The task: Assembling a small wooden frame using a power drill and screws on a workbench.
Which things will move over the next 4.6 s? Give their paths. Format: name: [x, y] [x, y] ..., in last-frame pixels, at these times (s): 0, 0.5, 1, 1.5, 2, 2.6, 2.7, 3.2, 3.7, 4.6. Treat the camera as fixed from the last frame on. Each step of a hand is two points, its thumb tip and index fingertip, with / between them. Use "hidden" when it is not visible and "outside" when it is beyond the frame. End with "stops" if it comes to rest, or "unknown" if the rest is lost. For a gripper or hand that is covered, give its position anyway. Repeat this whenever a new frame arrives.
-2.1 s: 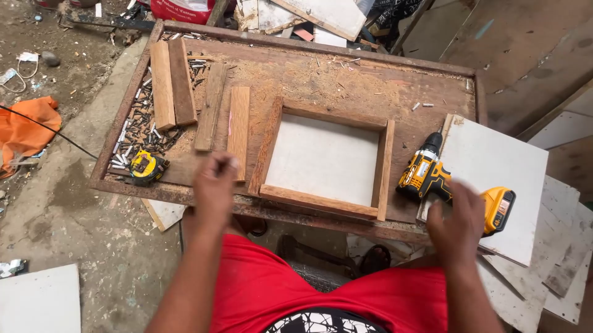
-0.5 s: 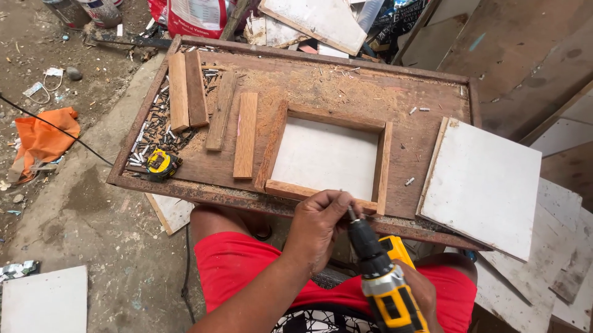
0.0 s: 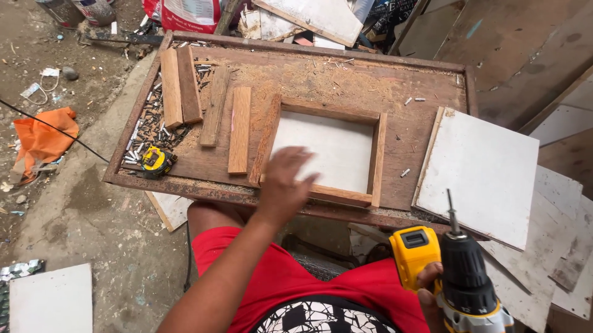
yellow and black cordless drill: [459, 291] [464, 244] [469, 205] [455, 200] [450, 201] [441, 210] stops
wooden frame with white backing panel: [324, 153] [324, 153] [324, 153] [324, 153] [324, 153] [321, 152] [321, 153] [329, 156] [331, 131] [321, 141]
small dark screw: [449, 197] [467, 161] [483, 130] [459, 139] [456, 141] [454, 143] [454, 143] [454, 143] hidden hidden
left hand: [318, 174]/[311, 155] [329, 213]/[338, 189] [302, 187]/[290, 160] [260, 205]/[243, 179] [269, 195]/[248, 168] [266, 195]/[267, 171] [266, 195]/[267, 176] [266, 160]/[265, 156] [268, 124]/[267, 124] [276, 131]/[275, 98]

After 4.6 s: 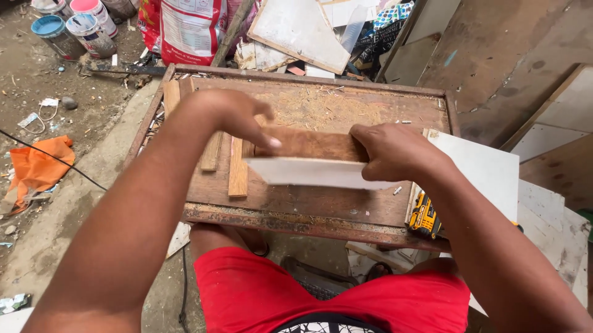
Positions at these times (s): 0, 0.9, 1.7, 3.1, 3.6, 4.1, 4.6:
wooden frame with white backing panel: [320, 159] [338, 167] [330, 164] [339, 157] stops
left hand: [278, 151]/[276, 121] [330, 175]/[328, 147] [356, 165]/[345, 142] [355, 166]/[341, 137] [354, 167]/[342, 138] [385, 173]/[357, 134] [390, 166]/[365, 136]
right hand: [375, 173]/[356, 145] [367, 179]/[365, 147] [366, 174]/[364, 141] [466, 130]/[412, 105] [392, 162]/[419, 99] [390, 162]/[415, 102] [391, 162]/[411, 106]

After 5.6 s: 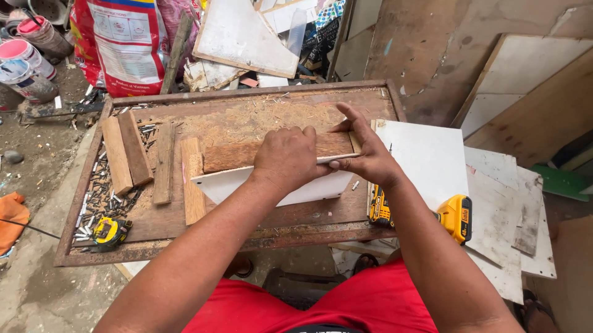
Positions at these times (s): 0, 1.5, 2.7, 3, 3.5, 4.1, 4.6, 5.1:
yellow and black cordless drill: [417, 211] [406, 206] [380, 238] [379, 238] [375, 237] [370, 243] stops
small dark screw: hidden [399, 133] [339, 147] [339, 147] [338, 147] [339, 150] stops
left hand: [332, 170]/[304, 144] [335, 155]/[297, 133] [333, 154]/[299, 131] [333, 153]/[299, 130] [333, 152]/[300, 130] [332, 155]/[299, 133] [332, 160]/[299, 136] [333, 163]/[300, 138]
right hand: [331, 166]/[342, 105] [395, 236]/[416, 179] [353, 251]/[360, 232] [352, 250]/[361, 232] [348, 250]/[361, 229] [339, 249]/[354, 230] [337, 248]/[350, 233] [337, 243]/[352, 231]

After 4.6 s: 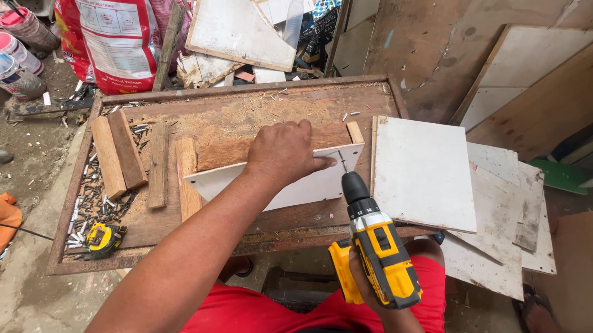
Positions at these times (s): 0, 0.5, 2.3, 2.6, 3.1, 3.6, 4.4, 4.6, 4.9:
yellow and black cordless drill: [378, 252] [374, 252] [402, 211] [405, 185] [394, 198] stops
wooden frame with white backing panel: [278, 171] [277, 172] [278, 172] [279, 175] [282, 177] [274, 170] [292, 154] [293, 151] [292, 149]
left hand: [334, 164]/[299, 139] [335, 166]/[300, 140] [345, 161]/[301, 144] [344, 160]/[301, 146] [279, 189]/[259, 157] [251, 190]/[217, 168] [166, 189]/[161, 185] [116, 215]/[118, 206] [127, 211]/[129, 208]
right hand: [340, 255]/[354, 240] [340, 249]/[355, 237] [395, 241]/[409, 186] [411, 198]/[402, 161] [376, 160]/[379, 123] [290, 169]/[298, 126] [270, 179]/[276, 141] [265, 175]/[281, 144] [267, 174]/[279, 143]

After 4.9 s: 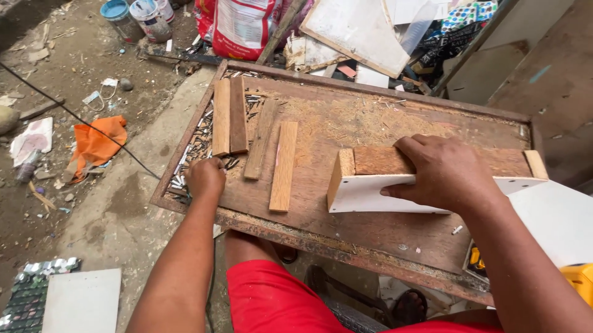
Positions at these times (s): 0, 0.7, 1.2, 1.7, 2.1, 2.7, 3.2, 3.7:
yellow and black cordless drill: [519, 270] [519, 270] [519, 270] [519, 270] [513, 255] [500, 302] [488, 291] [491, 291]
wooden frame with white backing panel: [428, 178] [453, 193] [460, 198] stops
small dark screw: hidden hidden [425, 154] [424, 163] [423, 169] [422, 179] [420, 174] [417, 177]
left hand: [222, 173]/[224, 170] [338, 170]/[338, 160] [414, 182]/[417, 147] [420, 161]/[422, 162] [413, 151]/[423, 152] [419, 165]/[417, 176] [420, 167]/[420, 175] [418, 169]/[411, 179]
right hand: [386, 193]/[410, 165] [407, 212]/[409, 157] [428, 163]/[421, 158] [552, 176]/[546, 164] [515, 279]/[521, 236] [442, 294]/[445, 278] [430, 280]/[434, 288] [434, 281]/[430, 254]

